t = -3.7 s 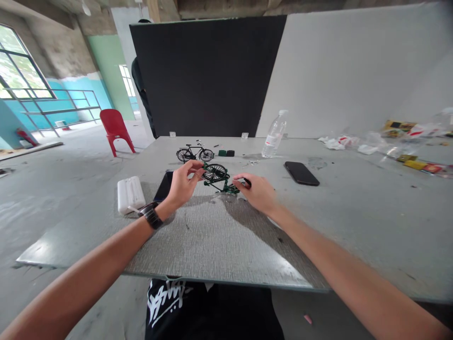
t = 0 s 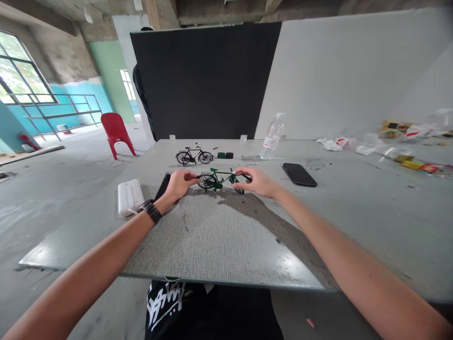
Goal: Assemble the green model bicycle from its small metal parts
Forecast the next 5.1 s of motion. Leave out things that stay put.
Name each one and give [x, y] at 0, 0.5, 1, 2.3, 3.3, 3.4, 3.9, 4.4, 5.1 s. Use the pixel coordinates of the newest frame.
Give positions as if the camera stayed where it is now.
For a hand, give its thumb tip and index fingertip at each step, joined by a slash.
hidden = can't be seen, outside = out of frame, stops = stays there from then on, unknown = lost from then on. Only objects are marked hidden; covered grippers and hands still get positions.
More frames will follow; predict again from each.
small black screwdriver: [245, 177] [260, 166] [259, 159] [250, 163] hidden hidden hidden hidden [226, 196]
small silver metal bicycle part: [249, 158] [249, 158] [249, 158] [249, 158] [249, 158] [249, 158] [248, 157] [214, 181] [218, 189]
left hand: [201, 180]/[197, 180] [202, 181]/[198, 179] [202, 181]/[200, 178] [199, 176]/[197, 176] [199, 177]/[196, 177] [198, 177]/[197, 176] [200, 175]/[193, 172] [220, 183]/[217, 177] [219, 196]/[220, 188]
right hand: [233, 186]/[230, 174] [251, 163]/[247, 166] [257, 162]/[256, 160] [249, 164]/[248, 164] [247, 164]/[249, 165] [249, 165]/[250, 167] [254, 156]/[255, 159] [219, 183]/[217, 184] [218, 199]/[221, 203]

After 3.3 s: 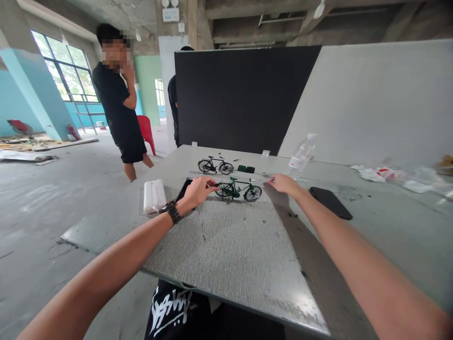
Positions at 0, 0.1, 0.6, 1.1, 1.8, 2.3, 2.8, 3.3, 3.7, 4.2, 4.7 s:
small black screwdriver: hidden hidden hidden hidden [246, 213] [246, 219] [243, 216] hidden hidden hidden [257, 198]
small silver metal bicycle part: [268, 176] [268, 176] [271, 175] [236, 196] [239, 204] [241, 211] [239, 200] [229, 189] [227, 185] [224, 185] [235, 197]
left hand: [219, 188]/[216, 187] [218, 188]/[217, 187] [221, 186]/[215, 182] [245, 199]/[242, 193] [240, 212]/[242, 203] [239, 212]/[244, 209] [235, 199]/[239, 199] [238, 194]/[236, 188] [232, 186]/[228, 180] [231, 187]/[228, 182] [245, 203]/[244, 194]
right hand: [268, 182]/[270, 183] [270, 183]/[271, 185] [278, 175]/[278, 179] [242, 199]/[239, 199] [237, 214]/[240, 219] [236, 223]/[241, 228] [237, 219]/[233, 218] [234, 218]/[232, 219] [234, 219]/[235, 220] [237, 203]/[237, 205] [242, 195]/[243, 197]

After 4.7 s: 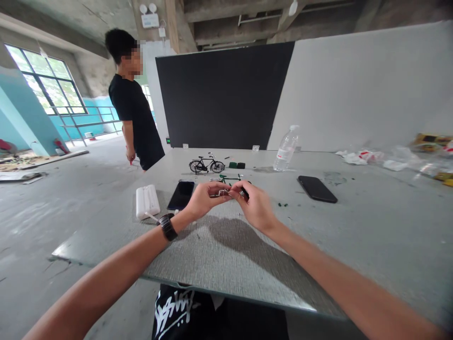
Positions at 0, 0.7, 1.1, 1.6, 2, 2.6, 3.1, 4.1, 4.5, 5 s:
small black screwdriver: [244, 192] [250, 191] [252, 191] [251, 191] [250, 194] [247, 197] [247, 198] [258, 204] [267, 192] [261, 194]
small silver metal bicycle part: [224, 193] [230, 191] [231, 193] [233, 193] [233, 193] [231, 197] [230, 202] [225, 194] [225, 195] [228, 200]
left hand: [233, 198]/[232, 189] [228, 188]/[231, 187] [229, 191]/[234, 188] [228, 190]/[234, 188] [230, 191]/[234, 190] [230, 200]/[230, 201] [231, 203]/[232, 208] [227, 189]/[229, 194] [228, 189]/[228, 194] [230, 194]/[230, 199]
right hand: [230, 191]/[232, 192] [234, 189]/[234, 189] [235, 189]/[236, 190] [234, 190]/[234, 188] [234, 191]/[235, 195] [234, 195]/[232, 198] [234, 197]/[231, 200] [247, 207]/[248, 210] [265, 191]/[263, 195] [259, 194]/[254, 196]

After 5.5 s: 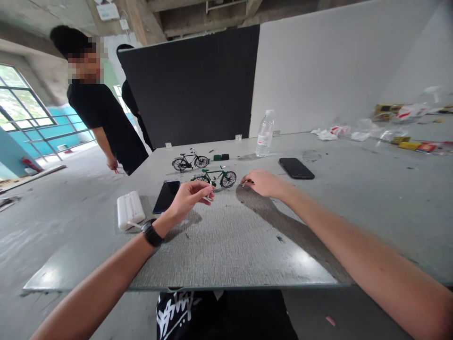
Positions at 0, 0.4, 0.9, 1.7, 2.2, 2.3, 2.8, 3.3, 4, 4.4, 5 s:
small black screwdriver: [248, 182] [249, 183] [251, 182] [248, 183] [248, 183] [248, 182] [236, 183] [231, 192] [222, 188] stops
right hand: [247, 184]/[241, 186] [247, 186]/[242, 188] [246, 184]/[241, 186] [246, 183]/[241, 186] [245, 184]/[243, 186] [246, 184]/[243, 187] [223, 185]/[218, 186] [221, 190]/[213, 192] [221, 191]/[216, 187] [221, 193]/[217, 185] [223, 189]/[220, 187]

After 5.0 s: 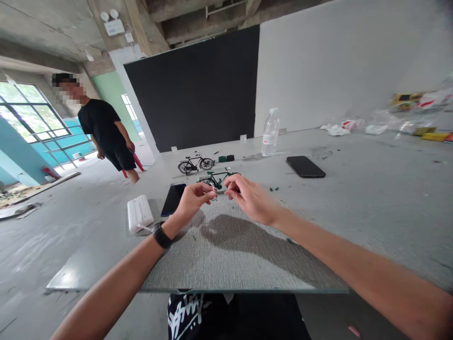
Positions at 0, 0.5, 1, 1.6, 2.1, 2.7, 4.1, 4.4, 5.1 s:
small black screwdriver: [227, 193] [226, 192] [228, 193] [228, 193] [230, 193] [224, 194] [272, 182] [261, 176] [243, 186]
small silver metal bicycle part: [214, 194] [214, 194] [215, 194] [215, 193] [215, 191] [215, 195] [221, 194] [221, 195] [225, 193]
left hand: [218, 193]/[213, 193] [218, 194]/[214, 194] [219, 195]/[214, 195] [218, 196]/[214, 197] [217, 193]/[213, 192] [218, 196]/[211, 196] [224, 198]/[223, 196] [222, 196]/[223, 196] [226, 199]/[226, 196]
right hand: [228, 191]/[226, 189] [227, 191]/[226, 190] [226, 194]/[224, 191] [226, 193]/[224, 198] [221, 194]/[221, 196] [227, 195]/[223, 197] [266, 190]/[271, 190] [249, 178]/[254, 180] [230, 190]/[226, 188]

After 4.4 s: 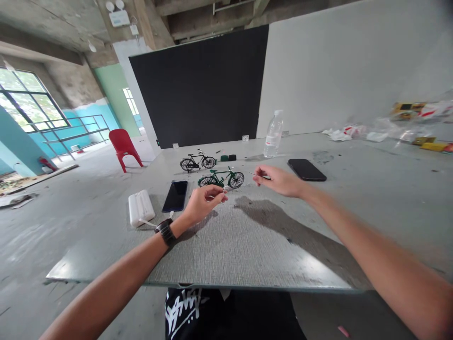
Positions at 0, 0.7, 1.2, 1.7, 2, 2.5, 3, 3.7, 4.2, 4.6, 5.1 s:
small black screwdriver: [264, 177] [246, 186] [246, 186] [242, 192] [243, 192] [242, 195] [242, 194] [241, 194] [244, 189] [287, 177] [283, 184]
right hand: [252, 178]/[257, 181] [233, 189]/[228, 187] [232, 187]/[228, 186] [229, 195]/[223, 195] [230, 194]/[225, 192] [227, 195]/[223, 188] [230, 193]/[224, 189] [232, 194]/[226, 191] [230, 186]/[226, 179] [275, 185]/[277, 181] [273, 189]/[277, 189]

